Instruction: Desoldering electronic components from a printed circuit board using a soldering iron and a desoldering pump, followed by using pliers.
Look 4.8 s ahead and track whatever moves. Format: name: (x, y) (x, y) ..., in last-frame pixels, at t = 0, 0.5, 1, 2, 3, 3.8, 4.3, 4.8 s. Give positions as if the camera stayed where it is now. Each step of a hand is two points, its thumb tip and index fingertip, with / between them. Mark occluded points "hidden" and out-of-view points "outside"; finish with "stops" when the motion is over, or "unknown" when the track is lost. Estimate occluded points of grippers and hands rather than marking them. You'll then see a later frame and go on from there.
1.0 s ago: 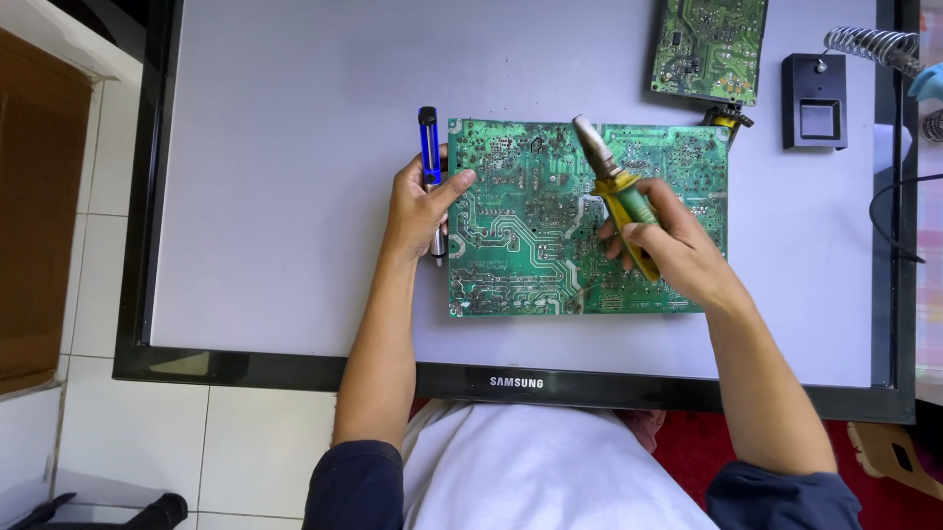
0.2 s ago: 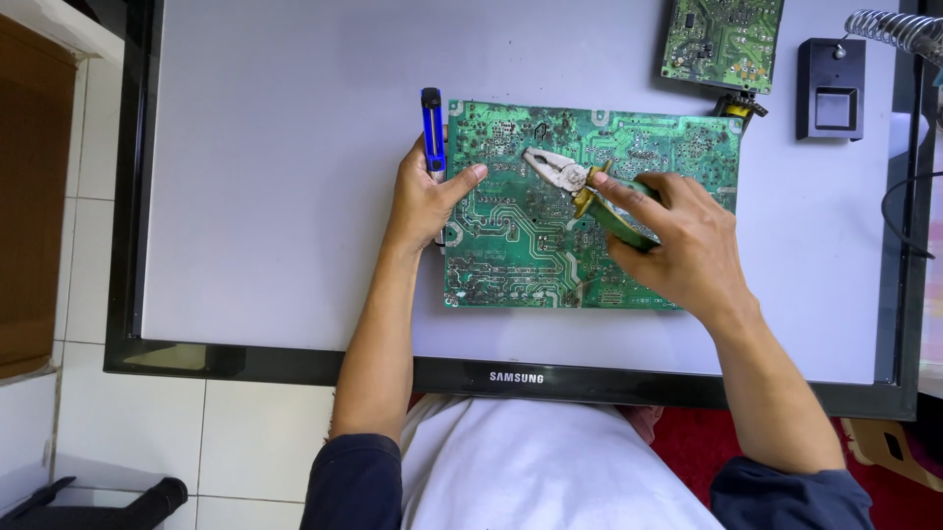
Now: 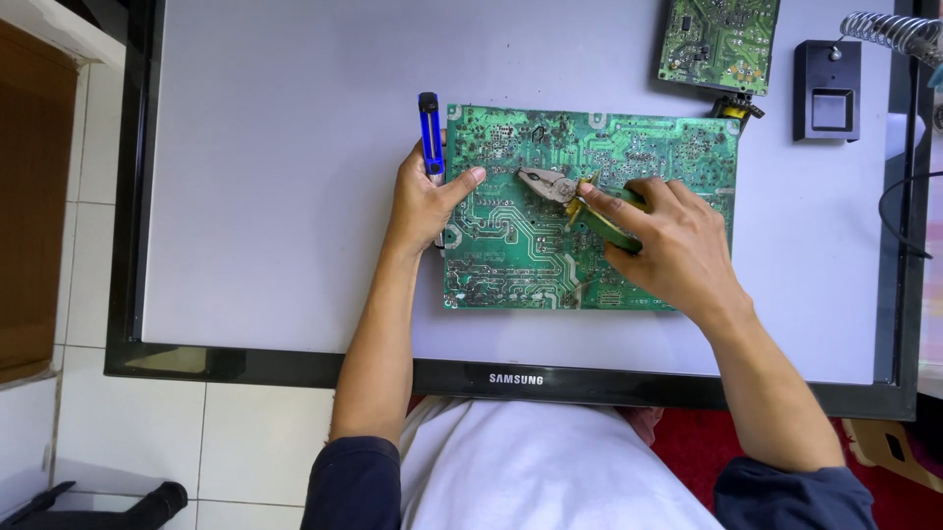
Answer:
large green circuit board: (588, 209) (589, 207) (591, 210) (587, 211) (583, 209) (594, 202) (675, 142) (576, 183)
pliers with green and yellow handles: (584, 206) (590, 199) (637, 187) (759, 216) (780, 235) stops
blue and silver desoldering pump: (435, 171) (434, 166) (435, 172) (419, 181) (394, 165) (415, 182) (435, 197) hidden
left hand: (479, 172)/(458, 139) (477, 172)/(457, 141) (477, 167)/(457, 140) (458, 168)/(446, 153) (399, 179)/(386, 141) (427, 190)/(454, 175) (425, 158)/(428, 152) (436, 194)/(435, 173)
right hand: (615, 238)/(588, 196) (616, 236)/(592, 191) (645, 233)/(656, 163) (731, 255)/(781, 203) (745, 290)/(726, 244) (750, 249)/(748, 235) (929, 138)/outside (711, 133)/(733, 121)

